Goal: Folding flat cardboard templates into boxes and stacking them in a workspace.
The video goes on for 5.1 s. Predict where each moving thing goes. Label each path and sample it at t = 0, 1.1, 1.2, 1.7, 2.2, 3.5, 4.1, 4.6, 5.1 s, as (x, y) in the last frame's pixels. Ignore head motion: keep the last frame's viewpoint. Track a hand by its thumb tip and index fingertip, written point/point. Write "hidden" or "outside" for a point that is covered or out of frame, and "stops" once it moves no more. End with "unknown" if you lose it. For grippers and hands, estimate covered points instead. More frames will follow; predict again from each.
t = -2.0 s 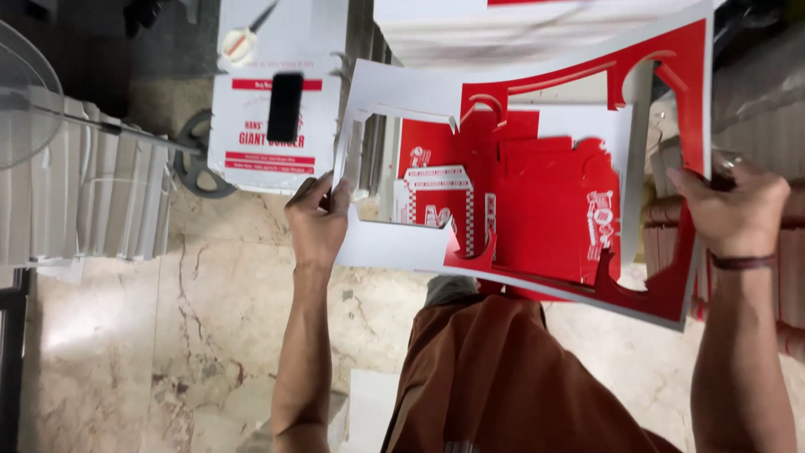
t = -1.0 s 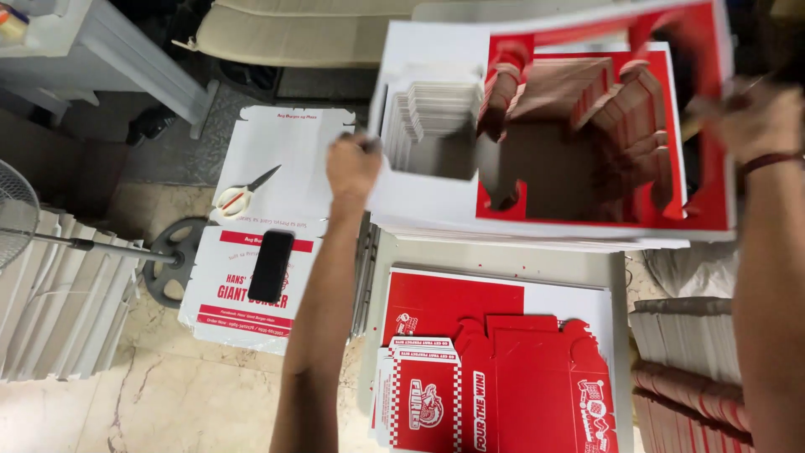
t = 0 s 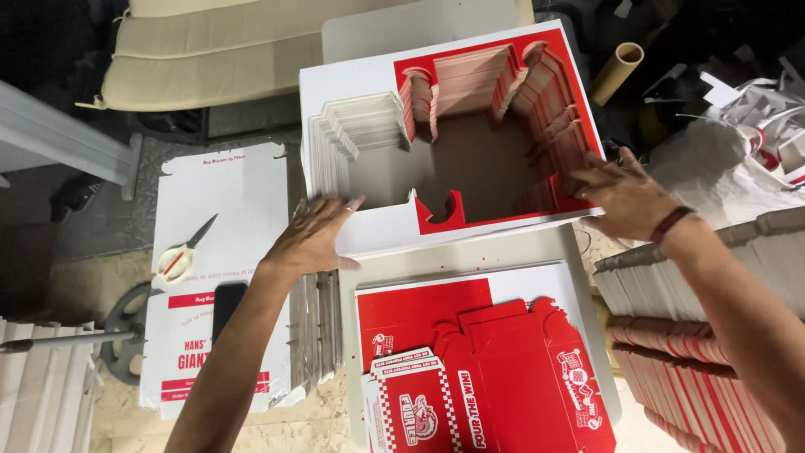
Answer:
red and white cardboard offcut frames: (447, 138) (463, 145) (444, 183) stops
bunch of red die-cut box templates: (491, 384) (491, 384) (491, 384) (479, 390) (477, 398) (466, 371) outside outside outside
left hand: (358, 267)/(358, 194) (327, 165)/(284, 150) (312, 174)/(259, 159) (400, 434)/(366, 410) (367, 419)/(348, 396) (351, 373)/(351, 355) outside outside outside
right hand: (581, 221)/(573, 194) (591, 151)/(612, 147) (620, 184)/(630, 176) (547, 387)/(572, 353) (553, 389)/(562, 383) outside outside outside outside

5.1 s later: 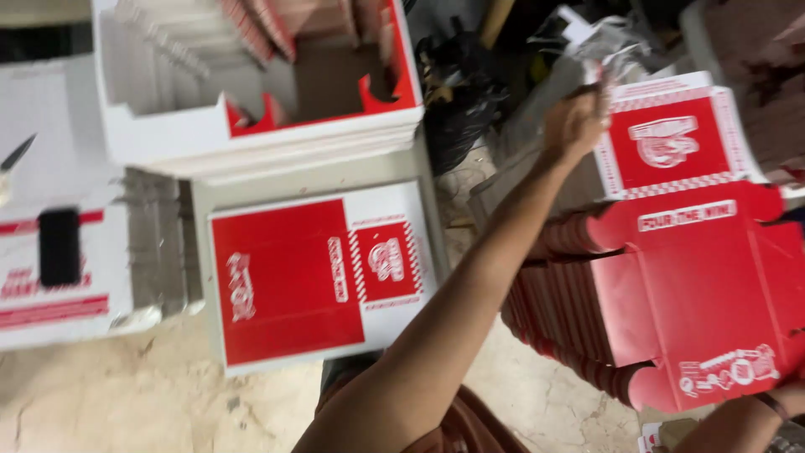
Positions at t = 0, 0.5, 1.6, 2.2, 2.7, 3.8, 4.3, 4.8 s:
bunch of red die-cut box templates: (698, 245) (640, 328) hidden hidden hidden hidden hidden hidden
red and white cardboard offcut frames: (321, 277) (321, 277) (305, 271) (299, 273) (313, 267) (257, 303) (261, 276) (296, 296)
bunch of red die-cut box templates: (321, 277) (321, 277) (306, 271) (300, 273) (314, 268) (260, 301) (265, 274) (296, 295)
left hand: (610, 82)/(603, 119) (345, 246)/(341, 229) (194, 335)/(188, 324) (190, 336)/(187, 323) (195, 336)/(193, 324) outside/(29, 326) outside/(38, 273) (180, 386)/(171, 362)
right hand: (793, 350)/(779, 335) (515, 371)/(518, 368) (411, 307)/(429, 309) (399, 307)/(424, 301) (401, 318)/(413, 318) (424, 251)/(418, 270) (403, 219)/(414, 241) (401, 348)/(412, 340)

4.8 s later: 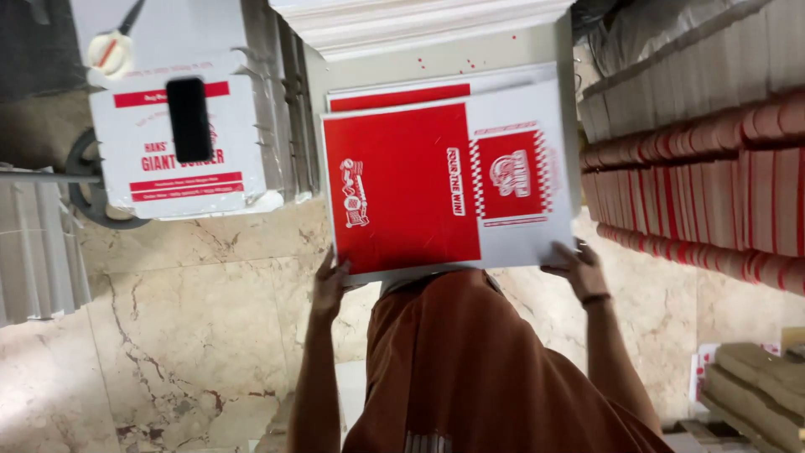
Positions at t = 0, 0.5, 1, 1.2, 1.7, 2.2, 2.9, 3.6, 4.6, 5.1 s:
red and white cardboard offcut frames: (447, 182) (445, 184) (447, 181) (446, 190) (453, 186) (448, 184) (451, 182) (463, 176) (457, 184) (460, 187)
left hand: (345, 259)/(328, 239) (514, 223)/(507, 174) (509, 211)/(524, 167) (517, 178)/(533, 158) (494, 198)/(520, 161) (497, 176)/(510, 153) (464, 246)/(498, 217) (458, 241)/(484, 208) (378, 261)/(410, 234) (380, 249)/(416, 224)
right hand: (559, 239)/(566, 233) (552, 235)/(547, 232) (558, 212)/(552, 223) (543, 147)/(544, 169) (543, 104)/(536, 128) (510, 111)/(537, 135) (486, 242)/(483, 239) (484, 238)/(495, 236) (390, 255)/(393, 263) (378, 268)/(412, 279)

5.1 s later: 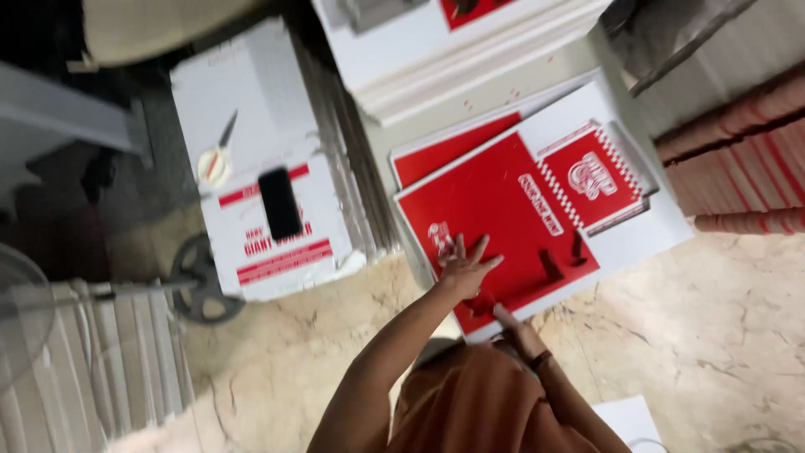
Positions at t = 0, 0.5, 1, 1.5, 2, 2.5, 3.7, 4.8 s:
red and white cardboard offcut frames: (541, 208) (538, 220) (542, 239) (564, 258) (530, 199) (519, 198) (525, 186) (523, 192)
bunch of red die-cut box templates: (531, 210) (535, 217) (539, 232) (563, 260) (530, 199) (522, 200) (530, 188) (524, 195)
left hand: (471, 289)/(502, 256) (463, 266)/(484, 237) (474, 214)/(457, 185) (531, 319)/(532, 326) (614, 295)/(616, 298) (622, 249)/(616, 204) (607, 245)/(616, 206) (515, 265)/(530, 215)
right hand: (481, 302)/(515, 311) (478, 313)/(480, 313) (544, 300)/(551, 305) (621, 227)/(636, 221) (674, 192)/(674, 195) (637, 239)/(624, 251) (629, 232)/(641, 258) (527, 253)/(534, 278)

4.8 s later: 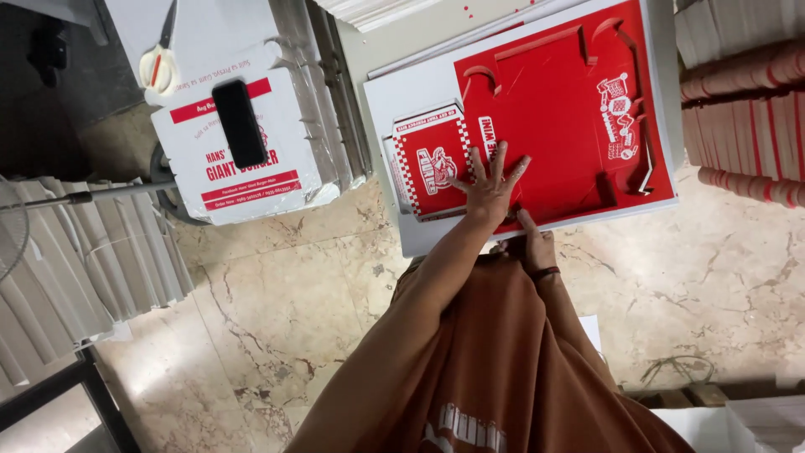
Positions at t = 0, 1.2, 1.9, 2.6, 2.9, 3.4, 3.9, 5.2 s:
red and white cardboard offcut frames: (522, 132) (507, 145) (511, 139) (533, 147) (538, 124) (608, 191) outside outside
left hand: (500, 209)/(526, 157) (461, 246)/(487, 204) (405, 201)/(391, 199) (381, 184)/(381, 181) (343, 142)/(333, 127) (324, 193)/(315, 171) outside outside
right hand: (512, 205)/(516, 230) (534, 205)/(514, 221) (624, 112)/(647, 111) (658, 78)/(674, 84) (706, 9)/outside outside unknown

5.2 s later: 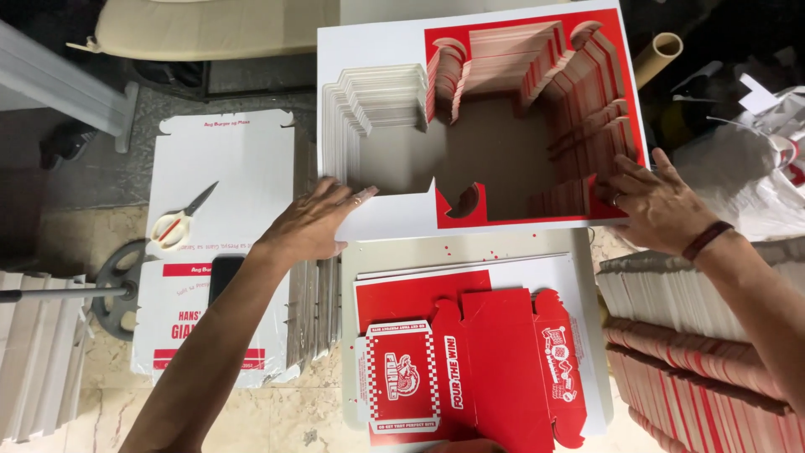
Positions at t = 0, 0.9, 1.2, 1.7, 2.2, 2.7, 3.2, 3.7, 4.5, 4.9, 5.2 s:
red and white cardboard offcut frames: (481, 126) (463, 287) stops
bunch of red die-cut box templates: (475, 371) (475, 371) (473, 364) (478, 370) (512, 336) (463, 338) outside outside outside hidden hidden
left hand: (344, 244)/(372, 188) (312, 287)/(274, 278) (387, 387)/(353, 370) (378, 381)/(368, 369) (358, 368)/(358, 354) (353, 345)/(354, 338) (457, 341)/(453, 307) outside outside (580, 351)/(585, 327) outside/(387, 402)
right hand: (607, 221)/(600, 192) (680, 291)/(704, 277) (549, 373)/(571, 356) (566, 349)/(566, 351) (619, 366)/(619, 346) (569, 374)/(556, 366) outside outside outside outside (591, 393)/(605, 376)

